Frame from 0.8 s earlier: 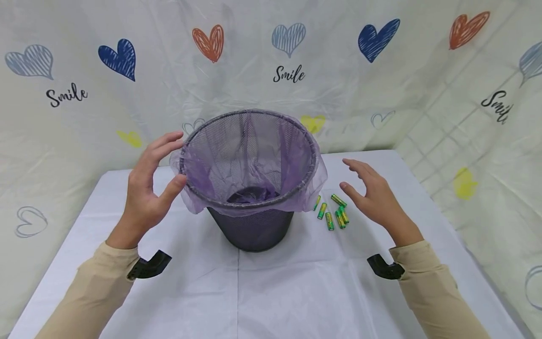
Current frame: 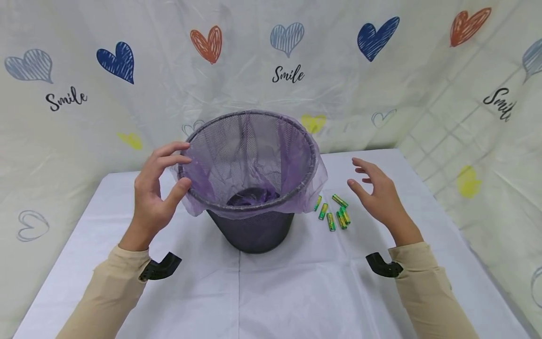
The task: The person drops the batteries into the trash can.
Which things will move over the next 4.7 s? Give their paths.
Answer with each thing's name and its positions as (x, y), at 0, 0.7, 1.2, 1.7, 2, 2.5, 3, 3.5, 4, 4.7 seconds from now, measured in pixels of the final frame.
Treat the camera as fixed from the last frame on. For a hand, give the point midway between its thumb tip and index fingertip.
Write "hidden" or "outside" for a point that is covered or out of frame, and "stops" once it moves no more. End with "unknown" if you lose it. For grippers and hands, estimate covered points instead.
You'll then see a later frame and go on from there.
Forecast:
right hand: (358, 172) (357, 173) (355, 175) (353, 176) (349, 179) (347, 184) (348, 191) (347, 194) (346, 196) (345, 199)

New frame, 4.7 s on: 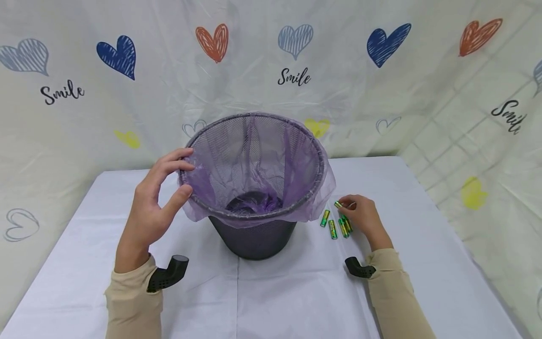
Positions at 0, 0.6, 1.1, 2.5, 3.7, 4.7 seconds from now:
green and yellow battery: (340, 206) (342, 203) (339, 199) (344, 187) (346, 180) (347, 170)
right hand: (347, 206) (349, 202) (347, 198) (353, 186) (355, 179) (357, 170)

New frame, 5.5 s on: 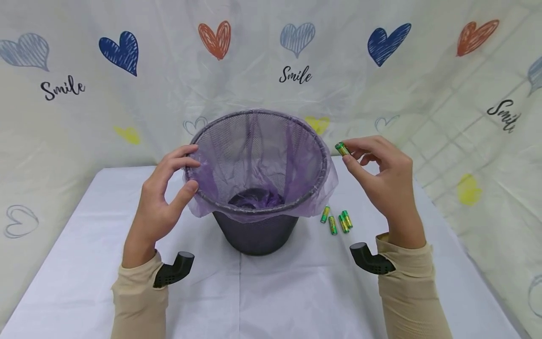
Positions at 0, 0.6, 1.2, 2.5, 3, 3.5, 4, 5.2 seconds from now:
green and yellow battery: (343, 151) (331, 148) (323, 148) (319, 156) hidden hidden hidden hidden
right hand: (353, 152) (341, 149) (333, 150) (326, 153) (328, 153) (335, 153) (346, 158) (360, 172)

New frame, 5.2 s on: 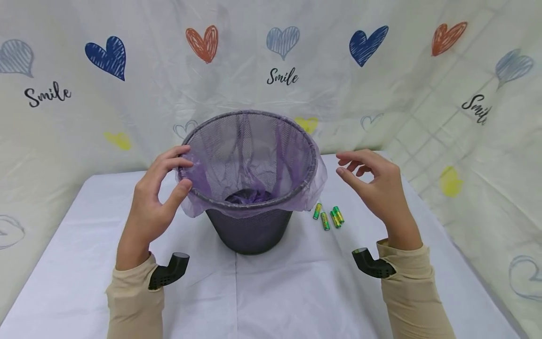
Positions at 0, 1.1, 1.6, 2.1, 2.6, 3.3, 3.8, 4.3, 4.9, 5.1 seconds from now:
right hand: (347, 165) (351, 175) (352, 179) (351, 181) (351, 184) (350, 187) (351, 190) (349, 192) (348, 196) (349, 198)

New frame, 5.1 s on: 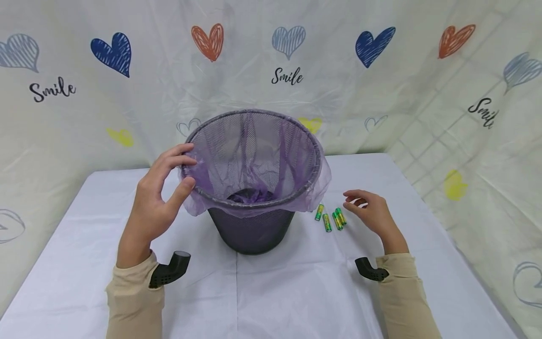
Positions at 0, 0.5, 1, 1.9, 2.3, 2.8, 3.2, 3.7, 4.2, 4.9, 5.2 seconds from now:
green and yellow battery: (341, 217) (341, 217) (341, 217) (342, 217) (342, 216) (345, 210) (345, 205) (343, 201) (343, 197) (341, 190) (342, 187)
right hand: (352, 200) (355, 207) (352, 214) (351, 218) (351, 218) (352, 213) (352, 207) (350, 203) (350, 199) (348, 192) (349, 189)

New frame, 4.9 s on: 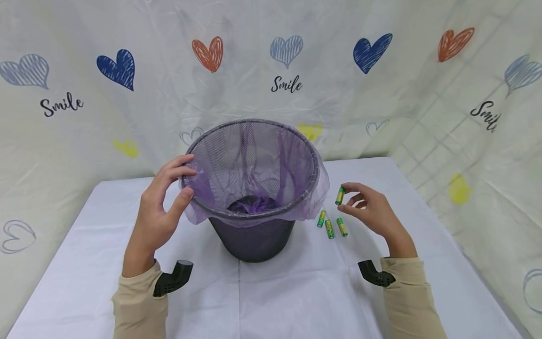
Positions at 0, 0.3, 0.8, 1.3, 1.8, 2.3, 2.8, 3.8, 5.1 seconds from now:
green and yellow battery: (340, 196) (341, 193) (340, 189) (341, 187) (341, 185) (341, 182) (340, 178) (336, 170) (324, 165)
right hand: (348, 197) (349, 195) (349, 190) (349, 189) (349, 188) (351, 186) (350, 182) (345, 172) (333, 168)

